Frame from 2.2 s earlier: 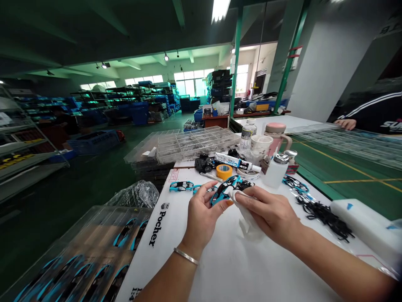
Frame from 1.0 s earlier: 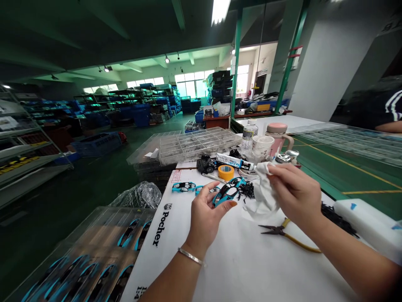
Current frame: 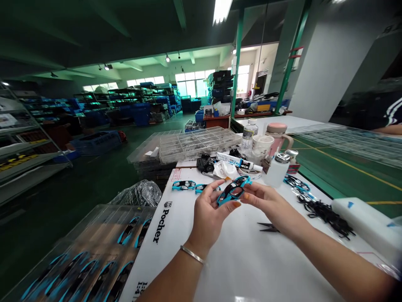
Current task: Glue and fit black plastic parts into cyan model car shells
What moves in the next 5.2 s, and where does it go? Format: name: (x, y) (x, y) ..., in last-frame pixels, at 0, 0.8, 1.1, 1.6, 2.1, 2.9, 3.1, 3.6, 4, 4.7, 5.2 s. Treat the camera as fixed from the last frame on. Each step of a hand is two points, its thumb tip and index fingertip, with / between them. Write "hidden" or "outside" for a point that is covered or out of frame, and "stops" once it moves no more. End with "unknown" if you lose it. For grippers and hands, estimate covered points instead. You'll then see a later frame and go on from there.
cyan and black model car shell: (233, 190) (240, 195) (240, 195) (241, 195) (241, 197) (242, 196) (242, 196) (242, 195) (235, 194) (237, 201) (229, 190)
left hand: (242, 200)/(226, 182) (250, 210)/(236, 187) (249, 209)/(231, 183) (248, 207)/(230, 183) (248, 206)/(230, 184) (244, 201)/(231, 186) (242, 199)/(231, 186) (241, 199)/(231, 186) (242, 202)/(224, 182) (249, 213)/(227, 183) (236, 196)/(220, 182)
right hand: (241, 193)/(231, 186) (241, 198)/(238, 194) (244, 199)/(238, 194) (244, 208)/(237, 197) (245, 209)/(243, 204) (243, 211)/(237, 200) (242, 211)/(236, 199) (243, 211)/(236, 199) (256, 193)/(252, 188) (260, 194)/(257, 196) (265, 208)/(265, 211)

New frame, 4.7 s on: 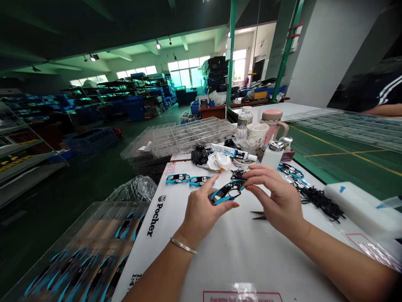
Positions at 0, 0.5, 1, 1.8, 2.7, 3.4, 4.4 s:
cyan and black model car shell: (227, 191) (220, 181) (218, 179) (212, 177) (207, 178) (211, 178) (215, 195)
yellow-handled pliers: (265, 216) (265, 216) (265, 216) (265, 216) (265, 216) (265, 216) (272, 207)
left hand: (239, 203)/(219, 174) (225, 187)/(212, 173) (223, 185)/(210, 171) (216, 183)/(203, 168) (212, 182)/(198, 168) (212, 183)/(208, 180) (208, 181)/(212, 188)
right hand: (250, 183)/(247, 185) (256, 197)/(256, 200) (257, 228)/(252, 235) (272, 245)/(271, 239) (257, 224)/(255, 220) (292, 202)/(285, 192) (272, 195)/(281, 202)

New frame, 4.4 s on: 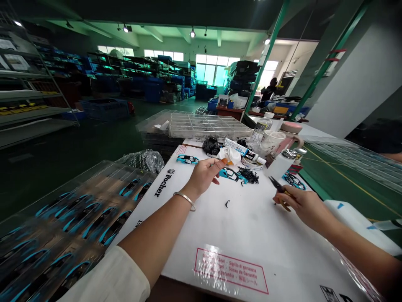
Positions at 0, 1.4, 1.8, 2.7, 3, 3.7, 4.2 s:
cyan and black model car shell: (229, 174) (234, 197) (238, 181) (229, 175) (230, 176) stops
yellow-handled pliers: (281, 190) (252, 181) (255, 179) (248, 189) (246, 189) stops
left hand: (227, 159)/(225, 170) (231, 180)/(228, 183) (237, 168)/(237, 163) (228, 160)/(227, 157) (233, 164)/(230, 157) (242, 192)/(235, 158) (244, 189)/(240, 163)
right hand: (275, 193)/(280, 202) (240, 189)/(242, 193) (239, 190)/(238, 187) (246, 196)/(244, 196) (245, 198)/(246, 198) (245, 201)/(249, 202) (244, 200)/(250, 204)

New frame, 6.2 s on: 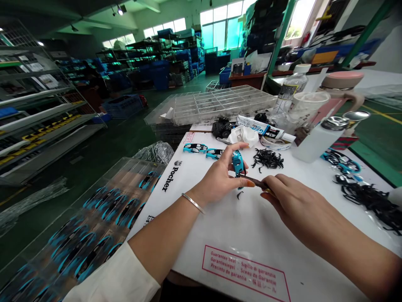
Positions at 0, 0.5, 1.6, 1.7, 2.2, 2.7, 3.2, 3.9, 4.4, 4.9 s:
yellow-handled pliers: (261, 185) (261, 186) (263, 190) (263, 190) (261, 188) (272, 177) (276, 172) (268, 181) (266, 184) (263, 186)
left hand: (257, 185)/(249, 147) (258, 186)/(251, 150) (260, 188)/(251, 160) (261, 188)/(251, 161) (262, 188)/(247, 155) (261, 189)/(240, 146) (262, 188)/(240, 144) (261, 188)/(242, 141) (260, 191)/(247, 142) (263, 183)/(252, 152)
right hand: (263, 193)/(268, 196) (262, 195)/(271, 200) (263, 198)/(273, 207) (263, 198)/(272, 207) (262, 194)/(266, 200) (272, 183)/(275, 188) (274, 180)/(277, 183) (268, 187)/(271, 189) (265, 189)/(269, 193) (265, 192)/(270, 199)

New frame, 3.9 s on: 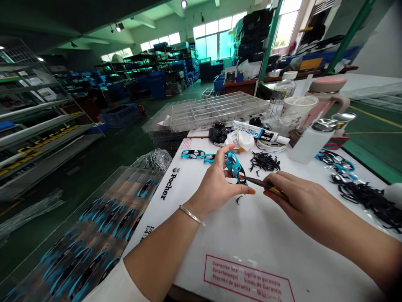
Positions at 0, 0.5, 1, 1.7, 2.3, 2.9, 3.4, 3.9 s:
cyan and black model car shell: (235, 169) (237, 169) (238, 171) (240, 172) (234, 166) (244, 173) (269, 164) (269, 166)
yellow-handled pliers: (266, 185) (264, 187) (262, 190) (264, 193) (290, 176) (287, 190) (285, 199) (285, 199)
left hand: (258, 191)/(238, 146) (258, 195)/(243, 147) (260, 186)/(247, 157) (264, 188)/(249, 160) (259, 189)/(235, 142) (274, 193)/(234, 158) (255, 167)/(247, 153) (256, 169)/(248, 158)
right hand: (266, 190)/(269, 192) (264, 192)/(268, 197) (263, 196)/(269, 202) (269, 199)/(272, 207) (288, 185)/(293, 186) (267, 195)/(252, 168) (290, 174)/(273, 151) (290, 175)/(274, 154)

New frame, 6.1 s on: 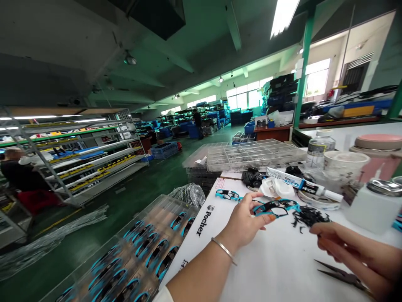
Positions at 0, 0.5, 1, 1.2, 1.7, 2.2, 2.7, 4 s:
cyan and black model car shell: (275, 208) (295, 230) (289, 222) (282, 214) (280, 214) (278, 213) (293, 232) (292, 233)
left hand: (279, 218)/(264, 197) (304, 244)/(280, 206) (291, 230)/(267, 197) (284, 222)/(266, 195) (284, 225)/(264, 193) (283, 222)/(263, 192) (302, 243)/(275, 202) (306, 243)/(272, 200)

